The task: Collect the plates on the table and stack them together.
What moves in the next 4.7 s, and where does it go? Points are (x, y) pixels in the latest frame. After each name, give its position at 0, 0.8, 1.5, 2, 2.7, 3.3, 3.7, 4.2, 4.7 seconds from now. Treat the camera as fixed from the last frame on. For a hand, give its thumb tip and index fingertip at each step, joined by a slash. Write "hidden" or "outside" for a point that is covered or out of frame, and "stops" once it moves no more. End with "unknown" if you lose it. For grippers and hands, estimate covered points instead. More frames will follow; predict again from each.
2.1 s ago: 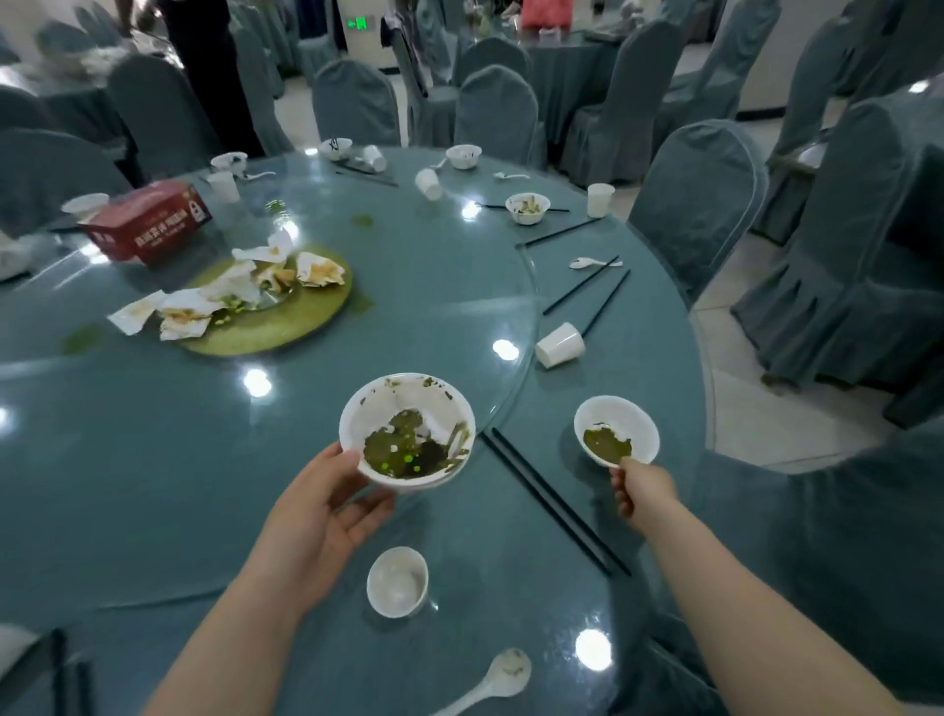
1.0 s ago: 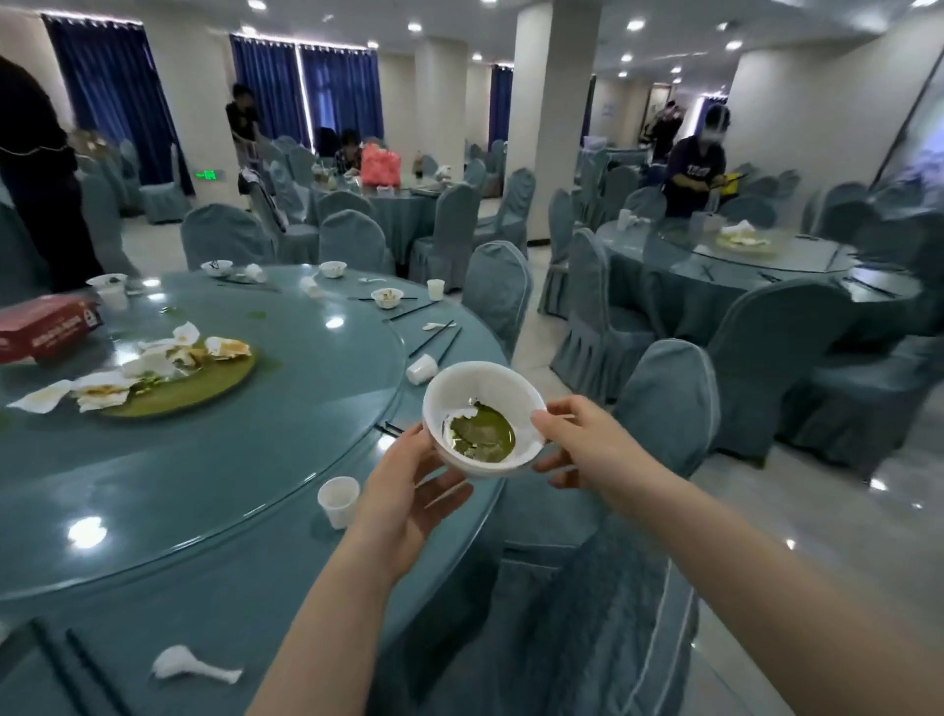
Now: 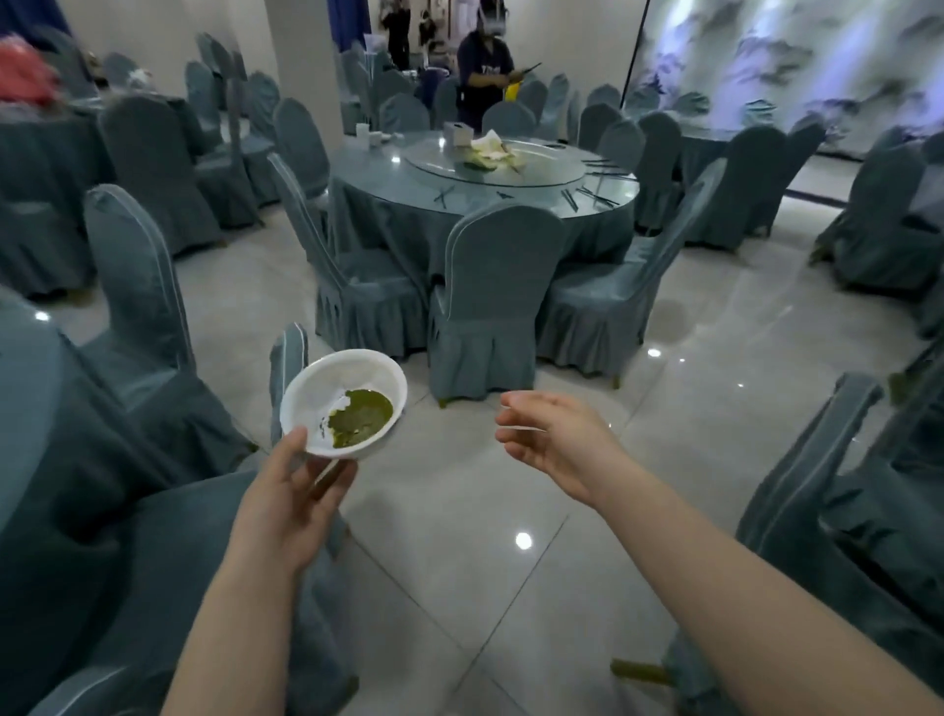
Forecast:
white bowl with green sauce: (344, 402) (361, 170) (179, 165) (35, 199) outside outside outside outside hidden
white bowl with vegetable scraps: outside outside outside outside outside outside outside outside (82, 140)
left hand: (312, 432)/(323, 432) (351, 177)/(349, 185) (171, 172)/(170, 175) (43, 205)/(37, 209) outside outside outside outside (84, 125)/(75, 131)
right hand: (506, 398)/(500, 404) (433, 159)/(423, 161) (237, 160)/(229, 161) (79, 199)/(69, 202) outside outside outside outside (94, 124)/(87, 120)

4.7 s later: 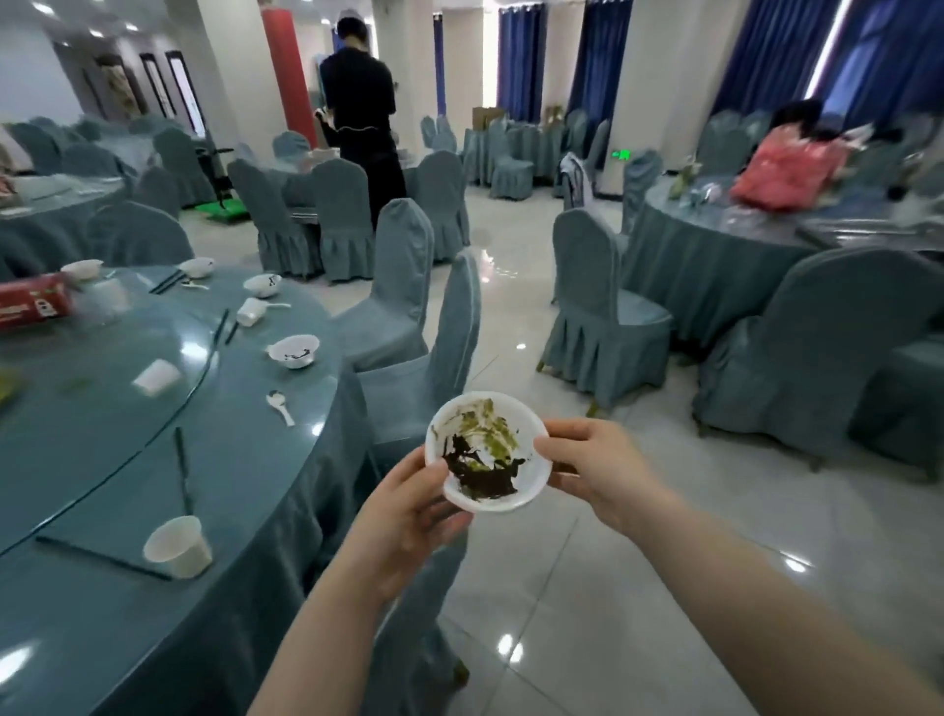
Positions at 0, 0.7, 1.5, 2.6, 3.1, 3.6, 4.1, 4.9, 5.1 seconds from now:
white bowl with vegetable scraps: (487, 450) (486, 344) (353, 302) (270, 361) (322, 344) hidden hidden hidden hidden
white bowl with black sauce: (293, 350) (293, 350) (293, 350) (281, 345) (299, 328) (384, 265) (469, 222) (382, 208) (357, 218)
left hand: (456, 468)/(462, 448) (469, 354)/(475, 345) (348, 311)/(348, 310) (275, 366)/(253, 383) (307, 333)/(279, 340) (385, 262)/(369, 259) (467, 218)/(458, 218) (384, 207)/(379, 205) (363, 216)/(357, 215)
right hand: (528, 443)/(523, 429) (576, 325)/(564, 325) (418, 301)/(412, 301) (306, 343)/(300, 347) (311, 305)/(308, 305) (395, 259)/(392, 257) (477, 219)/(474, 219) (408, 205)/(405, 206) (377, 217)/(375, 217)

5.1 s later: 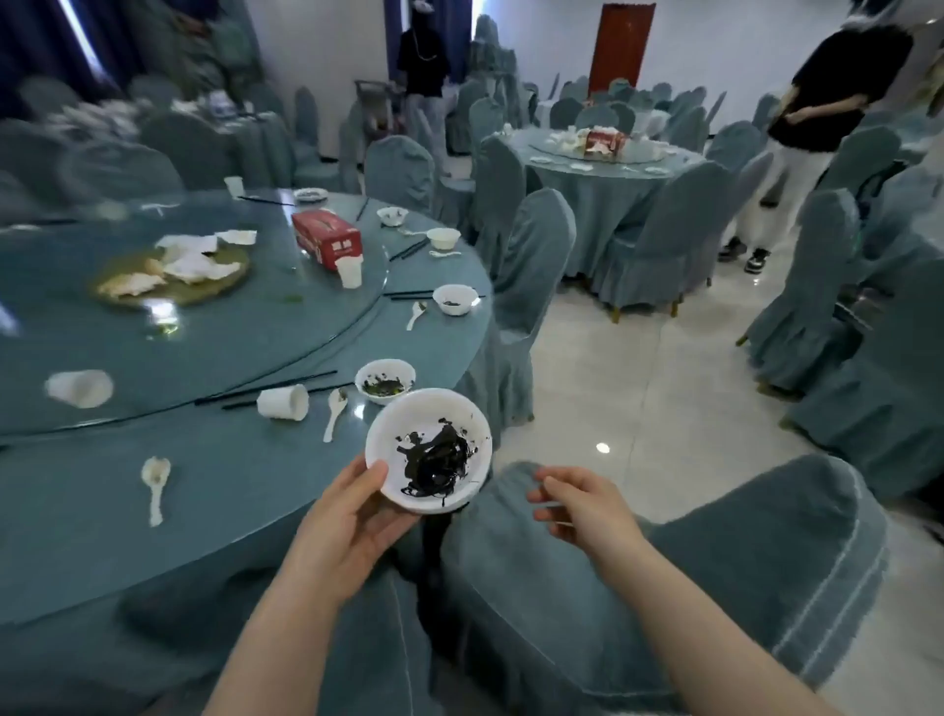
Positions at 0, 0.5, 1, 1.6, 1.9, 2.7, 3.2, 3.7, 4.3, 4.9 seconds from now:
white bowl with black sauce: (428, 450) (343, 374) (297, 427) (401, 507) (586, 531) hidden hidden hidden hidden hidden
white bowl with dark sauce and greens: (385, 379) (385, 379) (373, 384) (405, 426) (541, 463) (918, 349) (758, 299) (643, 269) (534, 306) (433, 296)
white bowl with green and black residue: (456, 298) (456, 298) (456, 298) (456, 298) (456, 298) (456, 298) (456, 298) (456, 298) (456, 298) (437, 284)
left hand: (387, 469)/(400, 450) (322, 398)/(322, 396) (274, 458)/(267, 453) (363, 515)/(366, 508) (523, 487)/(535, 483) (930, 352)/(922, 351) (768, 300)/(763, 305) (656, 267)/(649, 272) (544, 310)/(540, 313) (438, 301)/(436, 304)
right hand: (546, 486)/(534, 482) (415, 401)/(420, 413) (394, 394)/(392, 404) (460, 413)/(460, 441) (593, 426)/(603, 438) outside (860, 273)/(843, 278) (710, 240)/(700, 247) (537, 262)/(538, 275) (450, 279)/(458, 281)

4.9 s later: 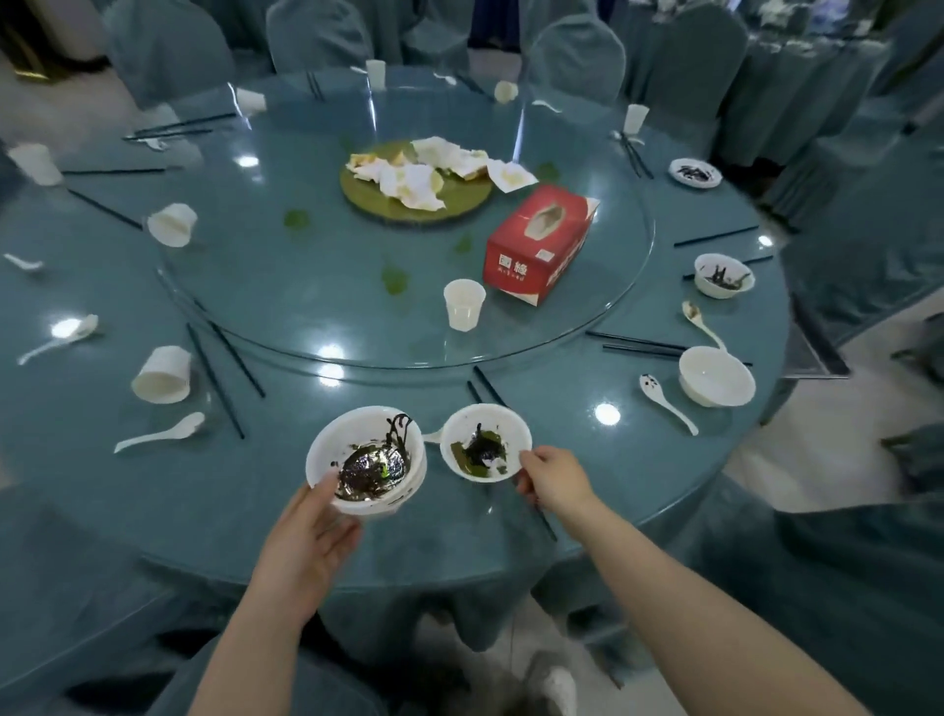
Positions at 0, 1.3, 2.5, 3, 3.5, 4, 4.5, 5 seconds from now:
white bowl with dark sauce and greens: (366, 459) (657, 358) hidden hidden hidden hidden hidden hidden
white bowl with green and black residue: (485, 441) (769, 340) outside outside (903, 279) (836, 251) (733, 261) (723, 230)
empty white bowl: (715, 376) (712, 336) hidden hidden hidden hidden hidden hidden
left hand: (336, 477)/(345, 474) (626, 349)/(636, 352) outside outside (919, 295)/(893, 283) (849, 270)/(833, 260) (745, 273)/(724, 269) (736, 234)/(719, 235)
right hand: (527, 456)/(520, 477) (792, 377)/(781, 361) outside outside outside/(927, 267) (864, 211)/(840, 236) (747, 249)/(736, 250) (731, 233)/(715, 229)

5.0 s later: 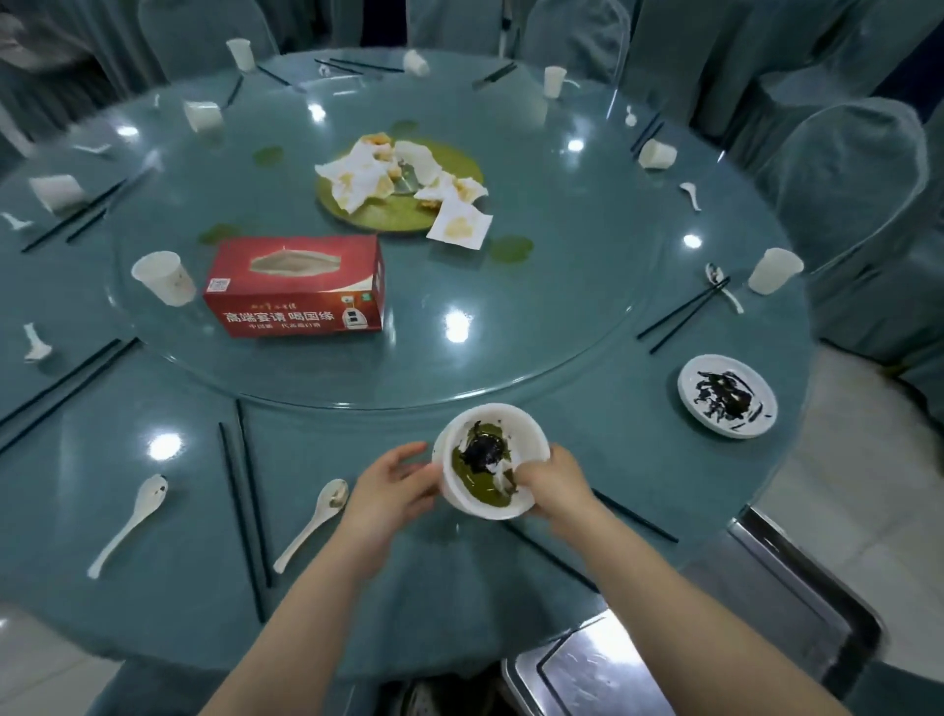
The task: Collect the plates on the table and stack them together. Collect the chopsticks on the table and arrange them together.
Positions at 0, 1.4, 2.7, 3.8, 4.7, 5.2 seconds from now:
white bowl with green and black residue: (494, 459) (660, 401) (660, 401) hidden hidden hidden
pair of black chopsticks: (590, 539) (484, 491) (452, 439) outside outside outside
pair of black chopsticks: (245, 506) (246, 496) (253, 495) outside outside outside
left hand: (436, 464)/(426, 445) (288, 572)/(256, 571) (244, 564)/(240, 582) outside outside outside
right hand: (516, 478)/(512, 452) (531, 520)/(536, 511) (493, 482)/(483, 479) outside outside outside

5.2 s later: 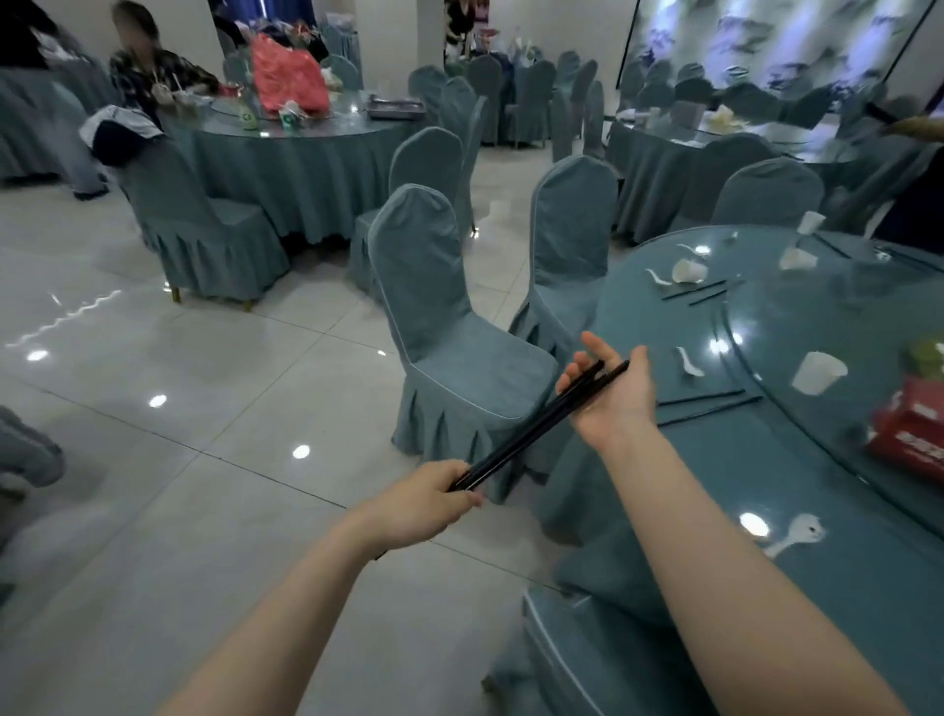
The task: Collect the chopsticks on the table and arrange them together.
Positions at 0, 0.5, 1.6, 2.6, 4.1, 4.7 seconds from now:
pair of black chopsticks: (531, 431) (436, 374) (512, 270) (575, 231) (570, 207) (408, 186)
pair of black chopsticks: (531, 431) (436, 374) (512, 270) (575, 231) (570, 207) (408, 186)
pair of black chopsticks: (705, 404) (705, 404) (685, 388) (581, 233) (571, 205) (408, 183)
pair of black chopsticks: (702, 292) (702, 292) (702, 292) (702, 292) (668, 260) (447, 166)
left hand: (476, 494)/(474, 502) (402, 398)/(396, 410) (515, 279)/(517, 284) (585, 231)/(591, 239) (585, 203)/(573, 213) (419, 179)/(434, 186)
right hand: (635, 348)/(582, 336) (510, 322)/(502, 313) (662, 416)/(657, 413) (575, 240)/(571, 239) (656, 279)/(661, 276) (448, 186)/(447, 189)

